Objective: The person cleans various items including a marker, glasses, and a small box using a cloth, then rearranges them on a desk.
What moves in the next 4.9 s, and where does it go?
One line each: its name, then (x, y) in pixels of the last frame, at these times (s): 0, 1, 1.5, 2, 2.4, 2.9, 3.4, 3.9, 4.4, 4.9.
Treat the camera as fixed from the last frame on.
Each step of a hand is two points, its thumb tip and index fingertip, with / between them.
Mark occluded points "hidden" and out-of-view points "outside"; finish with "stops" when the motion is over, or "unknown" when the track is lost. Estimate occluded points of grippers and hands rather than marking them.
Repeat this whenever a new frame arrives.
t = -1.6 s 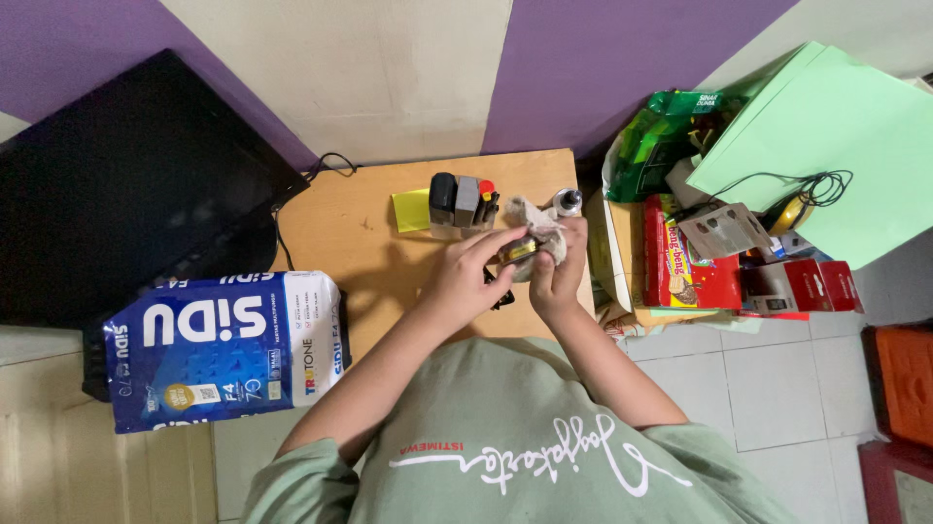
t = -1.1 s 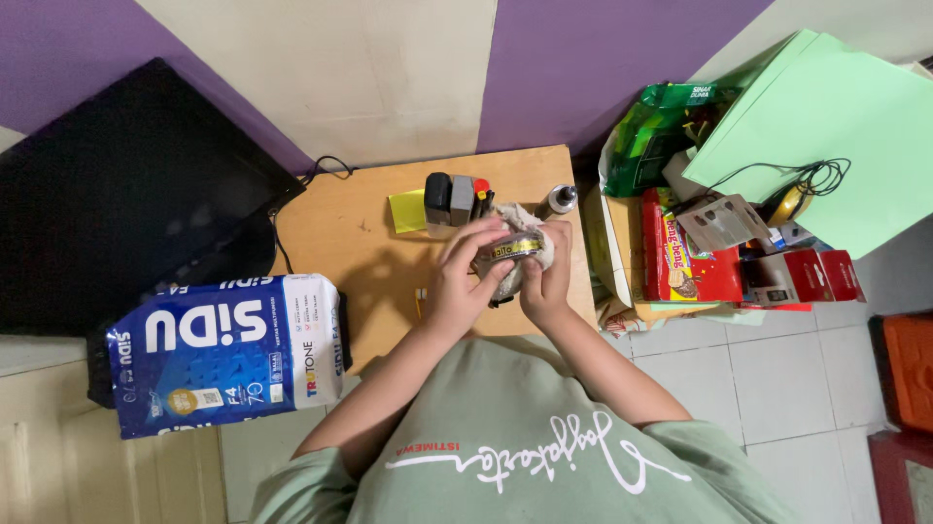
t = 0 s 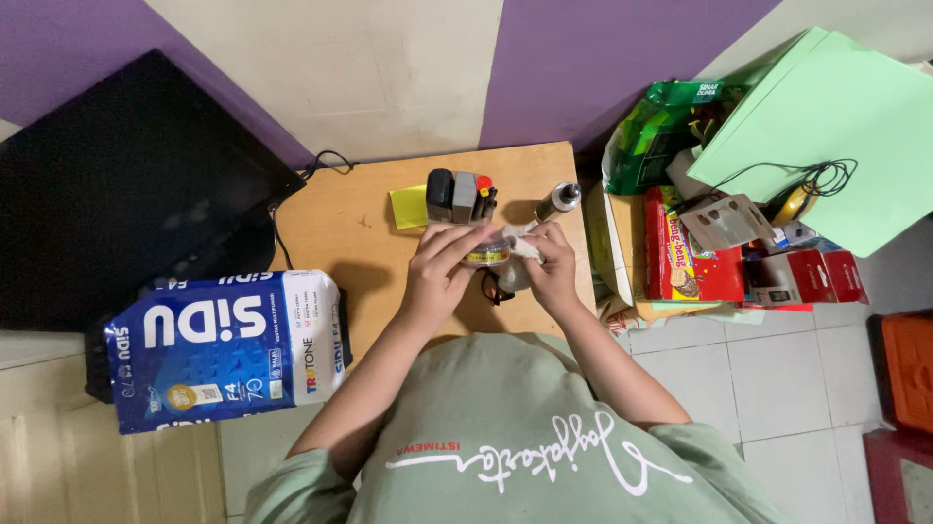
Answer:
small clear container with yellow label: (490, 253) (480, 209) (456, 214) (472, 223) hidden hidden hidden hidden hidden hidden
off-white cleaning cloth: (516, 259) (512, 256) (543, 252) (543, 252) (504, 239) (522, 242) (501, 278) (490, 279) (495, 273) (492, 286)
pair of small orange markers: (418, 302) (418, 302) (418, 302) (418, 302) (424, 294) (451, 272) (484, 270) (474, 246) (479, 242) (463, 246)
left hand: (469, 259)/(486, 225) (416, 230)/(417, 211) (437, 234)/(436, 218) (446, 234)/(452, 221) (438, 298)/(410, 273) (457, 275)/(454, 256) (488, 273)/(481, 255) (477, 254)/(476, 235) (486, 251)/(476, 235) (470, 255)/(453, 244)
right hand: (519, 254)/(513, 242) (489, 221)/(487, 191) (468, 227)/(469, 214) (497, 242)/(484, 228) (513, 268)/(514, 253) (538, 252)/(537, 222) (498, 245)/(493, 255) (482, 260)/(481, 241) (496, 246)/(493, 244) (480, 267)/(475, 239)

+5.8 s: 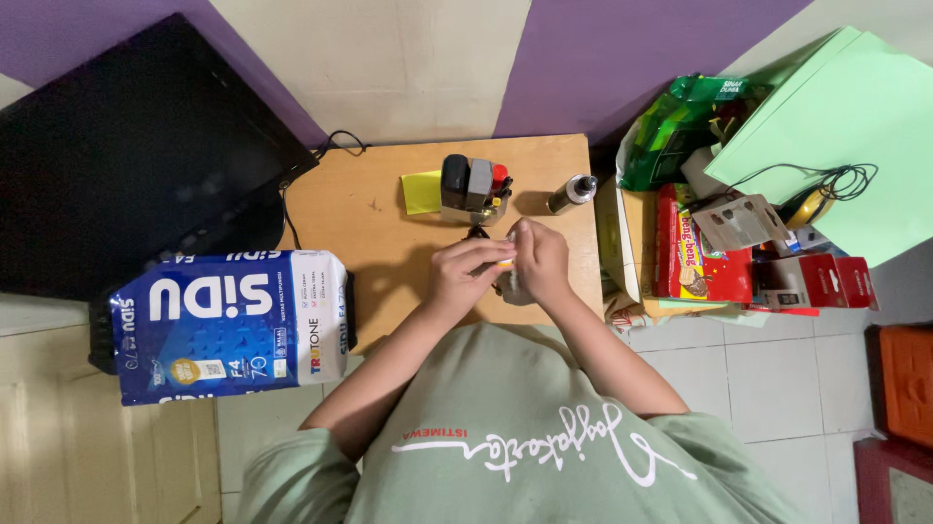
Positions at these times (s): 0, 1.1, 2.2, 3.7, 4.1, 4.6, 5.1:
off-white cleaning cloth: (515, 279) (532, 287) (562, 276) (522, 263) (530, 277) (519, 275) (498, 258)
pair of small orange markers: (504, 262) (476, 226) (455, 215) stops
black-framed glasses: (480, 236) (480, 236) (480, 236) (503, 250) (507, 274) (495, 266) (482, 253)
left hand: (501, 264)/(505, 250) (457, 230)/(456, 226) (448, 227)/(443, 212) (490, 280)/(475, 273) (483, 279)/(500, 263) (481, 265)/(476, 260) (478, 252)/(484, 244)
right hand: (520, 223)/(514, 242) (489, 235)/(486, 212) (481, 222)/(470, 210) (518, 235)/(515, 228) (521, 244)/(521, 248) (517, 235)/(510, 240) (499, 241)/(509, 208)

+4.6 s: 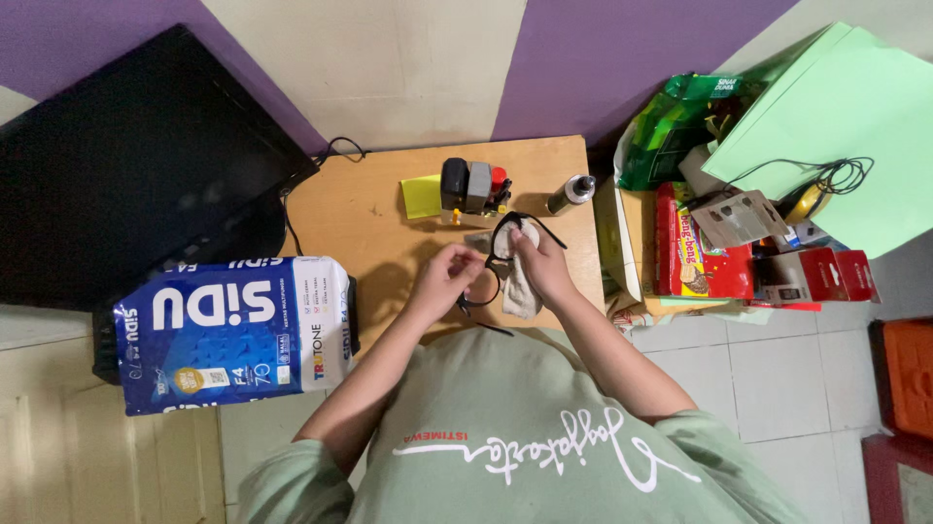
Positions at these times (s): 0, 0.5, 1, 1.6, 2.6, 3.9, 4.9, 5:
off-white cleaning cloth: (519, 274) (497, 256) (528, 295) (530, 249) (516, 233) (545, 249) (510, 243) (482, 222)
black-framed glasses: (493, 261) (484, 247) (466, 271) (485, 242) (476, 222) (411, 210) (442, 209) (452, 204)
left hand: (481, 265)/(477, 260) (479, 252)/(484, 244) (459, 283)/(465, 272) (477, 246)/(482, 234) (467, 238)/(471, 218) (400, 209)/(417, 219) (448, 214)/(455, 205) (463, 218)/(468, 211)
right hand: (517, 234)/(510, 240) (498, 241)/(508, 207) (499, 272)/(497, 257) (549, 217)/(533, 215) (507, 222)/(510, 183) (558, 209)/(573, 192) (518, 231)/(512, 192) (474, 240)/(482, 199)

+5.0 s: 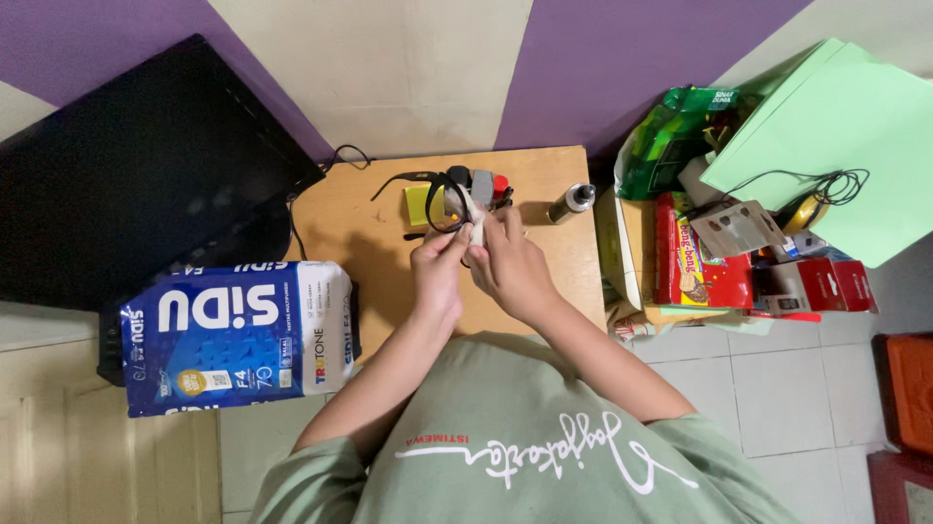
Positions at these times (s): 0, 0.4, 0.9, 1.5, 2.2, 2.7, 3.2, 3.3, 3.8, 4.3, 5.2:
off-white cleaning cloth: (477, 233) (480, 271) (488, 271) (474, 266) (520, 249) (504, 273) stops
black-framed glasses: (450, 215) (459, 220) (465, 208) (432, 212) (357, 219) (451, 250) (439, 260) (434, 261) (464, 236) (468, 239) (436, 192)
left hand: (461, 229)/(466, 222) (470, 231)/(477, 224) (474, 221)/(484, 219) (421, 211)/(436, 211) (351, 220)/(362, 232) (453, 261)/(461, 255) (446, 266)/(450, 253) (439, 267)/(444, 257) (472, 249)/(468, 235) (471, 249)/(464, 228) (446, 252)/(432, 223)
right hand: (472, 251)/(480, 210) (475, 265)/(466, 256) (497, 232)/(481, 224) (458, 289)/(465, 262) (518, 265)/(525, 248) (467, 282)/(472, 234) (500, 235)/(498, 202) (493, 226)/(487, 193) (486, 227)/(477, 213) (485, 237)/(477, 222) (489, 238)/(500, 181)

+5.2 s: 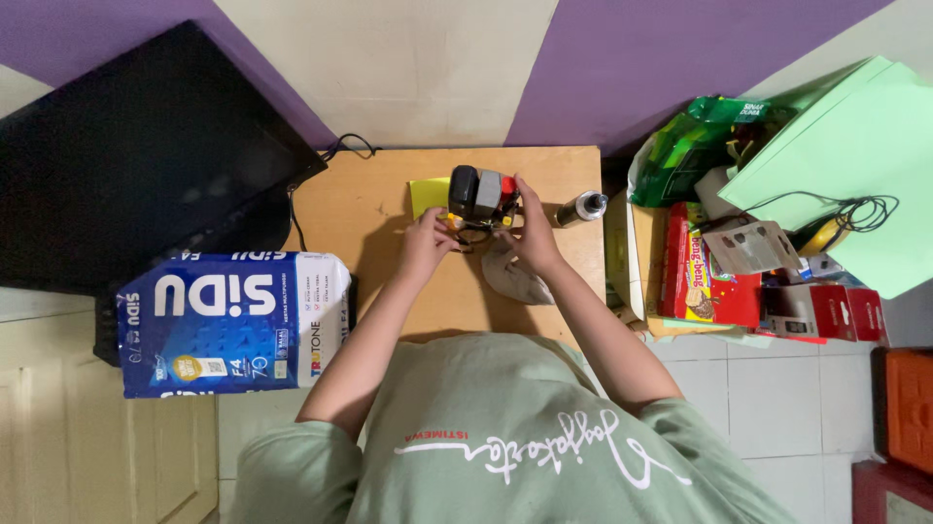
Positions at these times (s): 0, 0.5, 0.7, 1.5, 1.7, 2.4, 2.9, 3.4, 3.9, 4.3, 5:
off-white cleaning cloth: (515, 274) (515, 274) (515, 274) (491, 205) (472, 206) (531, 273) (603, 290) (616, 281) stops
clear desk organizer with stationery: (483, 196) (477, 146) (464, 144) (449, 133) stops
yellow sticky note pad: (429, 198) (433, 193) (422, 183) (393, 249) (395, 255) (416, 255) (432, 254) stops
small gray and red package: (749, 246) (749, 246) (749, 246) (749, 246) (749, 246) (749, 246) (749, 246) (791, 248) (732, 263) (730, 273) (745, 282)
bunch of red and black packages: (822, 313) (822, 313) (822, 313) (822, 313) (822, 313) (822, 313) (822, 313) (885, 315) (841, 296) (836, 293) (845, 295)
left hand: (456, 244)/(444, 214) (444, 191)/(440, 170) (427, 206)/(419, 174) (396, 264)/(375, 237) (396, 262)/(377, 239) (419, 269)/(426, 250) (539, 276)/(545, 249) (796, 277)/(784, 209) (738, 290)/(719, 238) (732, 300)/(719, 244) (734, 318)/(739, 247)
right hand: (501, 232)/(516, 175) (496, 180)/(504, 127) (492, 178)/(505, 127) (489, 231)/(497, 204) (456, 235)/(470, 203) (518, 300)/(536, 271) (611, 281)/(633, 260) (874, 316)/(902, 305) (859, 325)/(872, 306) (881, 299)/(895, 293) (780, 307)/(906, 315)

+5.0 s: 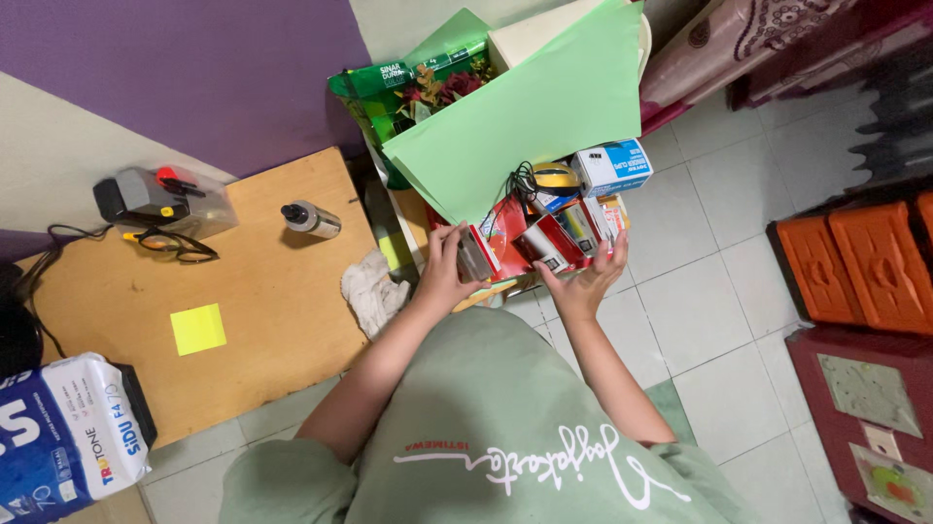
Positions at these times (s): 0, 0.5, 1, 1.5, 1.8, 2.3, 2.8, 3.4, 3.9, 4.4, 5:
small gray and red package: (475, 255) (468, 233) stops
bunch of red and black packages: (567, 236) (577, 236) (553, 214) stops
stack of light green paper: (525, 114) (543, 110) (560, 94) (316, 194) (143, 293) (154, 329) (46, 404) (33, 481) stops
white open box with smiley face: (551, 32) (551, 32) (551, 32) (551, 32) (551, 32) (551, 32) (551, 32) (551, 32) (551, 32) (573, 42) (601, 8)
left hand: (489, 289)/(463, 222) (448, 174)/(434, 162) (425, 134)/(424, 124) (233, 252)/(204, 245) (114, 337)/(99, 331) (153, 380)/(147, 375) (43, 479)/outside (102, 376)/(65, 367) (343, 199)/(336, 194) (495, 153)/(499, 153) (492, 123)/(495, 102)
right hand: (536, 261)/(606, 241) (536, 270)/(602, 251) (588, 253)/(664, 239) (472, 139)/(475, 118) (320, 227)/(321, 220) (288, 273)/(288, 269) (198, 321)/(196, 308) (218, 302)/(206, 277) (465, 133)/(477, 138) (593, 82)/(609, 41) (619, 63)/(638, 45)

